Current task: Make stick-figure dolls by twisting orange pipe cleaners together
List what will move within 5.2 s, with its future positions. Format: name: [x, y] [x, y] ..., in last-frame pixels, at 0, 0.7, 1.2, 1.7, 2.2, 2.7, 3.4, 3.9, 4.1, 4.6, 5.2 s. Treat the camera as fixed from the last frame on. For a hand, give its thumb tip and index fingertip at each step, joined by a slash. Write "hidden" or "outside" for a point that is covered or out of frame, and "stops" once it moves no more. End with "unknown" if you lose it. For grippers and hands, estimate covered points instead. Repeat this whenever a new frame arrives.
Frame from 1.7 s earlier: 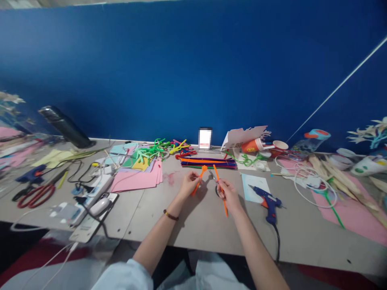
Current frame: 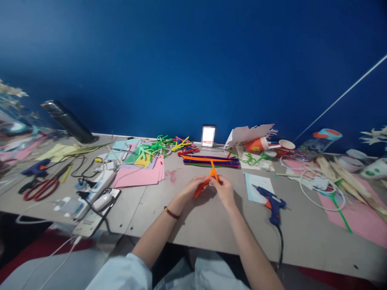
orange pipe-cleaner doll body with round head: [206, 182] [209, 182] [206, 177] [200, 172] [203, 175] [207, 180] [206, 181] [202, 175] [196, 173] [195, 173] [192, 172]
straight orange pipe cleaner: [216, 175] [219, 175] [220, 176] [223, 172] [209, 177] [211, 177] [211, 178] [210, 176] [208, 173] stops
left hand: [209, 178]/[209, 184] [211, 177]/[213, 185] [208, 174]/[211, 179] [202, 170]/[203, 169] [206, 174]/[205, 173] [211, 178]/[209, 178] [210, 176]/[208, 179] [204, 172]/[202, 176] [197, 170]/[197, 174] [195, 169]/[196, 173] [193, 167]/[193, 172]
right hand: [211, 177]/[210, 179] [216, 177]/[215, 182] [218, 178]/[217, 184] [221, 176]/[219, 180] [216, 179]/[212, 183] [217, 178]/[214, 182] [214, 179]/[211, 181] [218, 178]/[215, 177] [222, 178]/[218, 175] [213, 182]/[209, 179] [221, 184]/[219, 183]

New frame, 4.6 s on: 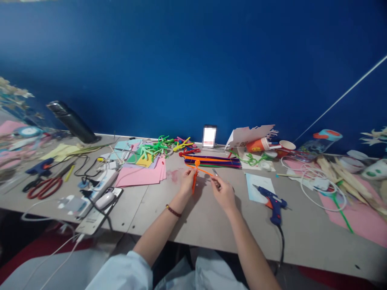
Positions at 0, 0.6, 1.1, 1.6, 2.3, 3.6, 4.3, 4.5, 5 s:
straight orange pipe cleaner: [207, 173] [209, 171] [205, 167] [203, 165] [211, 172] [210, 171] [206, 170] stops
black-handled scissors: [218, 178] [218, 178] [222, 189] [209, 199] [208, 180] stops
left hand: [196, 169]/[197, 173] [195, 167]/[194, 171] [191, 165]/[190, 169] [189, 164]/[188, 169] [198, 168]/[197, 173] stops
right hand: [214, 182]/[210, 178] [222, 184]/[220, 183] [227, 194]/[229, 196] [204, 200]/[209, 203] [204, 180]/[204, 188] [204, 181]/[207, 189] [206, 180]/[208, 189] [207, 180]/[207, 190] [210, 180]/[207, 191]

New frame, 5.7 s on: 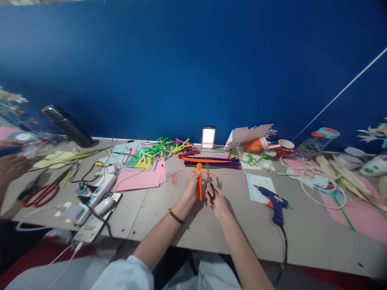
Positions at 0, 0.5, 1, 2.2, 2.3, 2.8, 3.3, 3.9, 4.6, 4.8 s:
orange pipe-cleaner doll body with round head: [200, 178] [198, 175] [196, 175] [208, 184] [209, 183] [203, 176] [206, 177] [208, 181] [203, 178] [199, 174]
straight orange pipe cleaner: [205, 172] [199, 170] [197, 169] [211, 178] [212, 179] [219, 186] [215, 185] [219, 193] [216, 187] [216, 184]
black-handled scissors: [209, 184] [214, 190] [221, 194] [223, 205] stops
left hand: [200, 171]/[200, 176] [198, 170]/[196, 174] [196, 169]/[195, 173] [212, 179]/[210, 182] [213, 180]/[210, 182] [208, 174]/[205, 176] [211, 177]/[208, 178] [217, 184]/[217, 185] [207, 181]/[206, 182] [203, 176]/[204, 178]
right hand: [208, 183]/[208, 191] [209, 185]/[211, 192] [219, 198]/[225, 199] [213, 183]/[214, 184] [214, 184]/[213, 184] [226, 182]/[224, 183] [222, 183]/[222, 187] [218, 183]/[219, 187] [218, 184]/[218, 187] [222, 184]/[223, 187]

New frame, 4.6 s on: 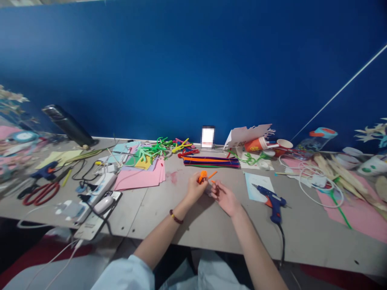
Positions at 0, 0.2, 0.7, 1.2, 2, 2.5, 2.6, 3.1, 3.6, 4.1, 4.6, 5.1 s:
orange pipe-cleaner doll body with round head: [202, 177] [199, 173] [211, 180] [216, 183] [217, 185] [218, 185] [218, 184] [216, 184] [215, 186] [207, 176] [202, 172] [206, 180]
straight orange pipe cleaner: [215, 186] [215, 183] [218, 183] [224, 184] hidden hidden hidden hidden [220, 192] [217, 183] [218, 180] [212, 178]
left hand: [206, 180]/[205, 181] [202, 175]/[203, 178] [210, 183]/[211, 181] [211, 184]/[214, 185] [209, 186]/[213, 188] [212, 186]/[214, 186] [212, 187]/[214, 188] [210, 185]/[212, 188] [210, 186]/[212, 189] [207, 177]/[209, 177] [207, 175]/[205, 173] [210, 177]/[209, 178]
right hand: [216, 183]/[217, 186] [221, 183]/[221, 185] [220, 180]/[221, 176] [216, 182]/[216, 181] [216, 187]/[215, 185] [216, 186]/[216, 186] [216, 185]/[216, 187] [214, 185]/[215, 186] [215, 188]/[211, 187] [219, 185]/[219, 176] [223, 183]/[221, 185] [218, 181]/[218, 182]

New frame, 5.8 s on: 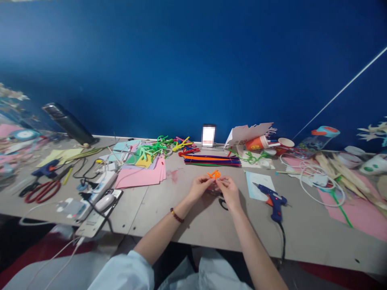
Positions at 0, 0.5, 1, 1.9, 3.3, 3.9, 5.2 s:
orange pipe-cleaner doll body with round head: [212, 176] [206, 181] [208, 176] [212, 176] [214, 180] [214, 180] [200, 175]
straight orange pipe cleaner: [213, 179] [209, 176] [209, 177] [213, 181] [216, 187] [216, 188] [203, 171]
left hand: [215, 179]/[215, 183] [210, 176]/[209, 180] [211, 176]/[207, 178] [214, 179]/[210, 181] [217, 182]/[215, 184] [218, 182]/[217, 183] [202, 169]/[201, 175]
right hand: [216, 180]/[221, 180] [219, 178]/[219, 179] [216, 180]/[217, 180] [217, 179]/[218, 175] [220, 178]/[219, 176] [220, 178]/[219, 177] [246, 186]/[246, 183]

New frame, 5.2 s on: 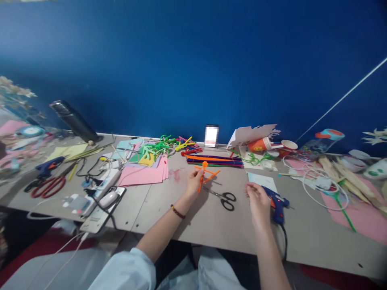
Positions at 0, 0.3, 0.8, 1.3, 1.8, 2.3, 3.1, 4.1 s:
orange pipe-cleaner doll body with round head: [203, 175] [204, 171] [207, 171] [208, 171] [210, 172] [213, 173] stops
blue hot glue gun with orange trigger: [278, 202] [278, 202] [277, 202] [286, 207] [254, 186] [237, 189] hidden [235, 188]
left hand: [205, 169]/[204, 175] [205, 168]/[204, 174] [208, 170]/[205, 172] [209, 171]/[206, 173] [212, 174]/[208, 174] [214, 176]/[210, 175] stops
right hand: [249, 187]/[249, 184] [280, 207]/[285, 205] [276, 211]/[281, 215] [277, 214]/[277, 212] [248, 196]/[247, 191] [230, 193]/[228, 194] unknown

